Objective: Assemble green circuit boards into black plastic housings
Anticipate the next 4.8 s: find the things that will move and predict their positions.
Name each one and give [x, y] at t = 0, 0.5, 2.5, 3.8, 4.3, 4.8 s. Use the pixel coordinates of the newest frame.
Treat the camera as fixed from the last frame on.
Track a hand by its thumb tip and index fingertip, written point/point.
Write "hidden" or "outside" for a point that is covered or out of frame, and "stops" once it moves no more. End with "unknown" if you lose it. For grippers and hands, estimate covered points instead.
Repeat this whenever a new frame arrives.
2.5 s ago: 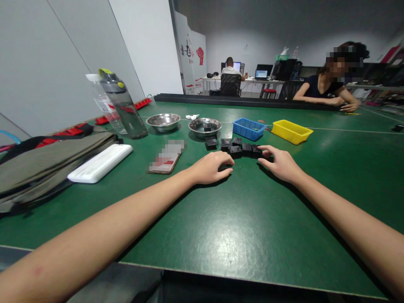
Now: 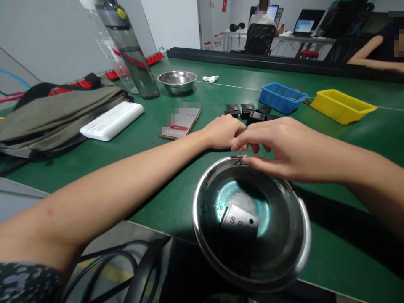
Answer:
steel bowl: [251, 221] [250, 220] hidden [229, 86] stops
black housing marked SPD: [241, 222] [239, 219] [262, 153] stops
blue plastic bin: [282, 98] [282, 98] [282, 98] [281, 33] [252, 210] [255, 219]
green circuit board: hidden hidden hidden hidden [267, 184] [267, 193]
right hand: [243, 165]/[233, 162] [249, 238]/[243, 219] unknown

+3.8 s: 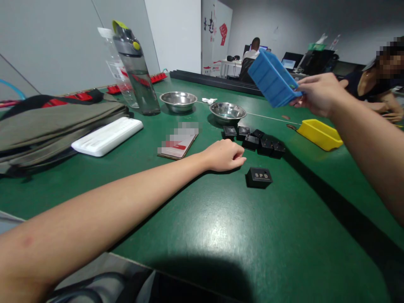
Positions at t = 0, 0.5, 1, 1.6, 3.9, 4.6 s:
blue plastic bin: [273, 78] [252, 241] [253, 249] stops
green circuit board: hidden [265, 211] [265, 220] [286, 172] [286, 180] [286, 180]
yellow plastic bin: [321, 134] [321, 134] [321, 134] [321, 134] hidden [269, 126]
left hand: [243, 160]/[233, 164] [243, 160]/[232, 165] [243, 160]/[232, 164] [243, 160]/[231, 164] [243, 160]/[230, 162] [252, 162]/[248, 111]
right hand: [291, 88]/[286, 92] [270, 200]/[268, 208] [280, 224]/[278, 234] [294, 171]/[291, 175] unknown

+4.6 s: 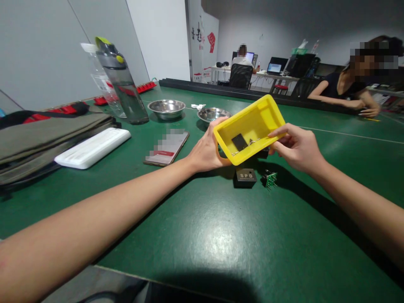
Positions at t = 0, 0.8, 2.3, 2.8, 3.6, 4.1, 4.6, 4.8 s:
black housing marked SPD: [245, 178] [245, 178] [245, 178] [245, 177] [247, 176] [248, 170] [238, 169] [237, 167]
green circuit board: [270, 179] [270, 179] [270, 179] [270, 179] [270, 179] [270, 179] [275, 166] [277, 165]
yellow plastic bin: [250, 130] [262, 137] [249, 131] [274, 140] [333, 142] [339, 147] stops
flat black cover plate: [239, 142] [238, 150] [249, 219] stops
left hand: [238, 164]/[229, 117] [244, 175]/[242, 131] [239, 161]/[229, 124] [253, 183]/[246, 126] [241, 186]/[244, 175] [238, 178]/[243, 166] [242, 181]/[244, 167] [239, 179]/[239, 166]
right hand: [270, 145]/[270, 140] [242, 169]/[238, 161] [260, 188]/[258, 165] [283, 161]/[279, 159] [330, 142]/[344, 147] [289, 159]/[283, 157] [273, 171]/[272, 166] [275, 168]/[281, 164]

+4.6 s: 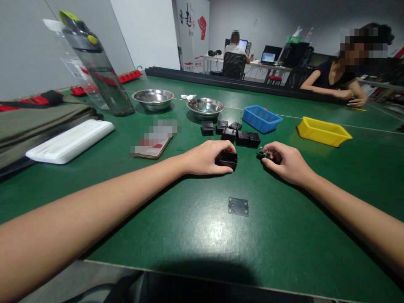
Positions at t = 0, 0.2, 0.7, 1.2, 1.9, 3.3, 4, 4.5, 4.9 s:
green circuit board: [264, 155] [267, 153] [246, 156] [244, 162] [242, 160] [243, 158] [245, 156] stops
left hand: [232, 171]/[234, 157] [230, 169]/[229, 156] [236, 168]/[237, 150] [239, 167]/[239, 159] [238, 167]/[238, 158] [236, 166]/[237, 156] [237, 159]/[235, 160] [238, 156]/[231, 165] [235, 163]/[235, 159]
right hand: [263, 160]/[262, 155] [265, 157]/[271, 153] [248, 163]/[251, 156] [243, 168]/[242, 155] [246, 168]/[246, 156] [247, 167]/[248, 156] [249, 164]/[248, 167] [250, 164]/[252, 164] [251, 163]/[256, 165]

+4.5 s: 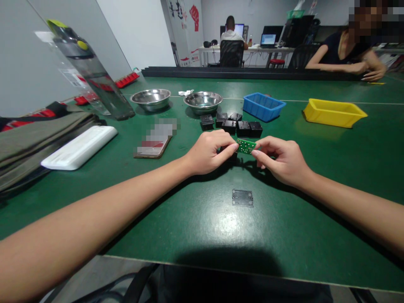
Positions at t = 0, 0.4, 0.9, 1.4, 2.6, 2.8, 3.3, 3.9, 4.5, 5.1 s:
green circuit board: [246, 146] [247, 148] [247, 148] [248, 150] [252, 144] [252, 144] [252, 144] [256, 143] [258, 148] [253, 153]
left hand: [238, 147]/[232, 157] [235, 154]/[235, 150] [241, 156]/[242, 144] [242, 157]/[243, 144] [231, 160]/[230, 149] stops
right hand: [251, 154]/[253, 155] [252, 153]/[257, 155] [252, 155]/[256, 145] [247, 162]/[246, 145] [251, 154]/[251, 140] [252, 154]/[251, 140] [252, 154]/[251, 140] [254, 151]/[255, 141] [250, 155]/[249, 147] [246, 162]/[245, 150]

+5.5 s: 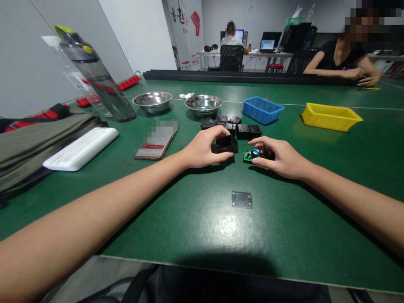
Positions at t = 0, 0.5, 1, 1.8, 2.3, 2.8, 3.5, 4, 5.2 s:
black housing marked SPD: [224, 142] [225, 147] [225, 147] [227, 149] stops
flat black cover plate: [242, 199] [242, 199] [242, 199] [242, 199] [242, 199] [241, 201] [240, 192] [257, 150] [262, 145]
right hand: [251, 160]/[248, 147] [251, 161]/[248, 148] [251, 163]/[247, 152] [251, 162]/[247, 150] [252, 157]/[251, 147] [242, 217]/[236, 195] [241, 195]/[242, 195] [250, 156]/[250, 147] [265, 138]/[262, 156]

